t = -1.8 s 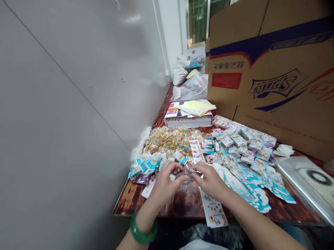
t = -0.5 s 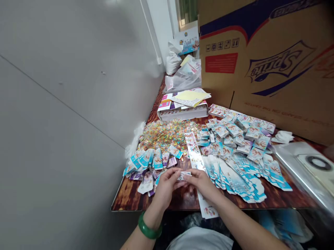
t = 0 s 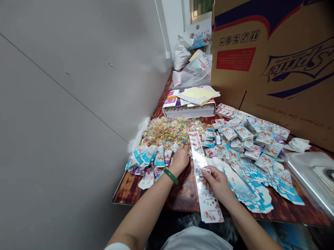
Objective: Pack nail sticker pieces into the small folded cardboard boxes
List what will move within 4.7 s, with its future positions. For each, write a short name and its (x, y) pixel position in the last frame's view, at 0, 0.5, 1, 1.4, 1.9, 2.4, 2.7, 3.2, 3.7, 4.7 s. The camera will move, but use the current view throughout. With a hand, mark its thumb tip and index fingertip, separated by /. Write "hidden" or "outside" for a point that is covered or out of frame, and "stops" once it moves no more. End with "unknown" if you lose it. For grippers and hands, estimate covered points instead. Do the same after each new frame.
nail sticker strip: (205, 170) (202, 162) (199, 163) (210, 161) (209, 160) (202, 159) (200, 164) hidden hidden hidden
small blue and white box: (175, 148) (175, 148) (175, 148) (181, 153) (179, 146) (187, 166) (190, 170) (193, 171) (195, 176) (191, 171)
small clear packet of colorful pieces: hidden (197, 166) (197, 165) (207, 162) (205, 161) (197, 161) hidden hidden hidden hidden
left hand: (189, 155)/(192, 150) (197, 163)/(196, 162) (198, 162)/(193, 163) (179, 154)/(186, 149) (181, 147)/(183, 145) (188, 159)/(191, 159) (192, 162)/(196, 162) (194, 164)/(196, 165) (197, 173)/(198, 171) (195, 168)/(196, 166)
right hand: (202, 170)/(202, 173) (200, 162)/(199, 161) (198, 164)/(194, 161) (205, 160)/(205, 161) (207, 159)/(206, 159) (199, 161)/(198, 158) (198, 167)/(200, 165) (200, 168)/(200, 171) (199, 170)/(202, 178) (195, 165)/(198, 167)

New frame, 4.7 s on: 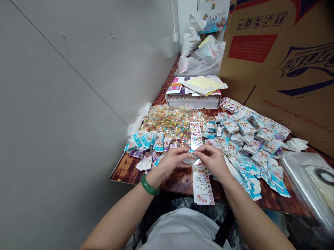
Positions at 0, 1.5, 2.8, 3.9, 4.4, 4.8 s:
nail sticker strip: (200, 167) (196, 161) (188, 154) (200, 157) (198, 152) (195, 154)
small blue and white box: (190, 156) (219, 132) hidden hidden hidden hidden
left hand: (193, 155)/(194, 153) (197, 154)/(191, 153) (188, 150)/(187, 145) (185, 150)/(188, 149) (192, 153)/(192, 153) (195, 154)/(192, 159)
right hand: (194, 152)/(196, 154) (220, 140)/(217, 136) (195, 154)/(192, 154) (199, 156)/(199, 159) (199, 152)/(199, 151) (195, 153)/(193, 152)

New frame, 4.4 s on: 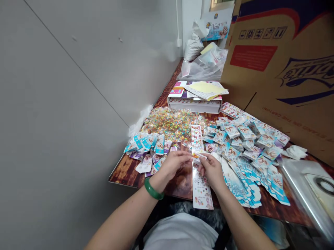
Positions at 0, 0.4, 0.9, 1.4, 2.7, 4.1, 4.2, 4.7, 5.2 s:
small blue and white box: (159, 163) (159, 163) (169, 160) (181, 157) (189, 160) (191, 165) (191, 165) (188, 161) (189, 159)
left hand: (194, 157)/(193, 157) (197, 158)/(194, 163) (174, 164)/(172, 157) (180, 161)/(180, 146) (187, 154)/(187, 156) (192, 161)/(191, 160) (193, 163)/(191, 162) (190, 154)/(189, 155) (191, 156)/(193, 154)
right hand: (200, 156)/(200, 155) (196, 157)/(194, 155) (198, 158)/(197, 156) (201, 158)/(200, 156) (193, 159)/(191, 163) (197, 164)/(194, 165) (197, 164)/(194, 166) (193, 156)/(192, 155) (194, 154)/(194, 156)

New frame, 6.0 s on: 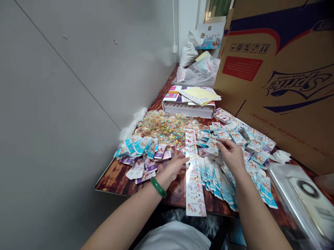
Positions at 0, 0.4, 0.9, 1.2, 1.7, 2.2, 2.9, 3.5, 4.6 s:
nail sticker strip: (193, 172) (185, 170) (173, 168) (169, 173) (170, 172) (168, 180) (177, 166) (175, 171) (183, 165)
right hand: (218, 142)/(216, 140) (218, 140)/(217, 138) (209, 143)/(205, 138) (182, 165)/(179, 159) (194, 152)/(200, 140) (181, 171)/(179, 163) (188, 161)/(191, 150) (188, 159)/(190, 155) (185, 163)/(184, 165)

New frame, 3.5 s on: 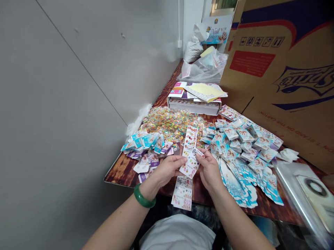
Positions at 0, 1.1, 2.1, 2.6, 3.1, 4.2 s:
nail sticker strip: (192, 163) (194, 159) (199, 160) (202, 159) (195, 153) (197, 162)
small clear packet of colorful pieces: hidden hidden hidden (181, 141) (191, 157) (194, 163)
left hand: (190, 159)/(191, 163) (190, 161)/(189, 161) (178, 145)/(179, 146) (178, 143)/(179, 145) (194, 153)/(192, 152) (157, 132)/(157, 125)
right hand: (196, 155)/(198, 151) (193, 158)/(192, 160) (197, 161)/(197, 165) (203, 160)/(200, 163) (193, 153)/(190, 152) (196, 161)/(195, 162)

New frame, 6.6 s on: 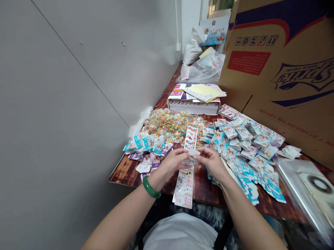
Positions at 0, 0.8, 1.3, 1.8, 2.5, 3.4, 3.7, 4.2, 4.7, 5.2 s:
small blue and white box: (191, 158) (189, 158) (189, 155) (192, 160) (188, 156) (188, 158) (190, 164) (227, 134) (216, 140) hidden
left hand: (191, 154)/(191, 154) (192, 157)/(192, 153) (190, 154)/(189, 152) (193, 157)/(193, 154) (185, 153)/(188, 152) (191, 163)/(191, 147) (193, 165)/(194, 153) (188, 154)/(182, 151) (183, 149)/(181, 152) (188, 148)/(185, 148)
right hand: (194, 156)/(193, 152) (194, 156)/(192, 158) (191, 161)/(192, 147) (194, 164)/(194, 156) (190, 170)/(194, 147) (190, 170)/(193, 148) (190, 173)/(188, 155) (225, 140)/(223, 124) (216, 144)/(215, 135) (189, 150)/(196, 155)

